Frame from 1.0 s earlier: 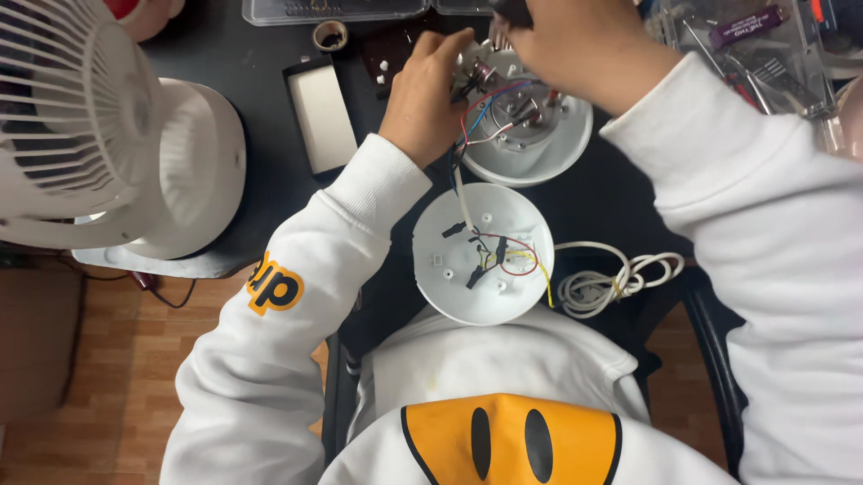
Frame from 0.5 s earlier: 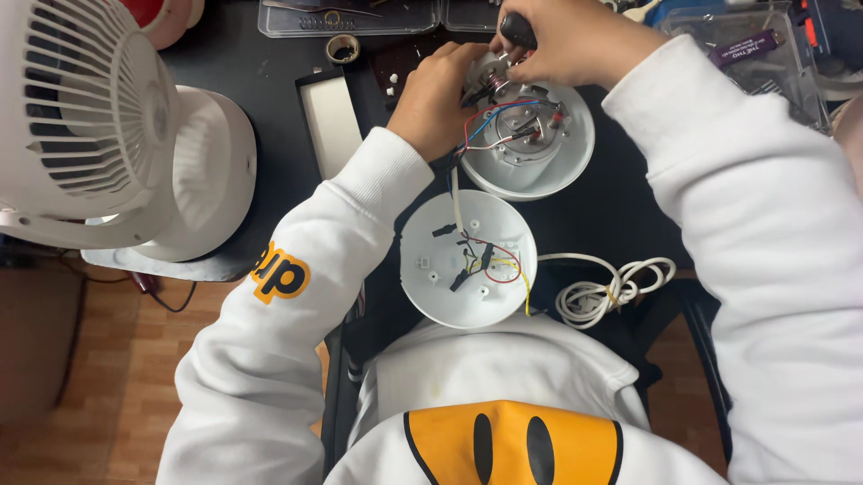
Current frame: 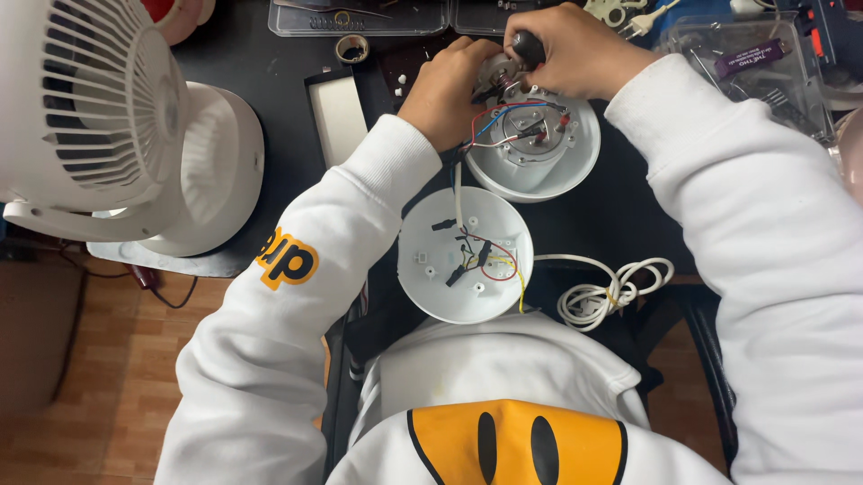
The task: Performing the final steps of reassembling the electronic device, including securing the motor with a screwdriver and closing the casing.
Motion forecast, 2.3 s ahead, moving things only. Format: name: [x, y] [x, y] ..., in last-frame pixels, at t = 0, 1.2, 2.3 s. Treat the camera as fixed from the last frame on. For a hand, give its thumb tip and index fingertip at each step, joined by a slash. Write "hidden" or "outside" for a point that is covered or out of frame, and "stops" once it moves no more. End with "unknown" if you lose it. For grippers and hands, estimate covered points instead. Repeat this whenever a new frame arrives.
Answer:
black-handled screwdriver: [525, 51] [543, 52] [550, 55]
left hand: [495, 112]/[507, 56] [509, 112]/[507, 60] [484, 102]/[472, 90]
right hand: [528, 79]/[520, 61] [541, 76]/[544, 71] [539, 77]/[544, 72]

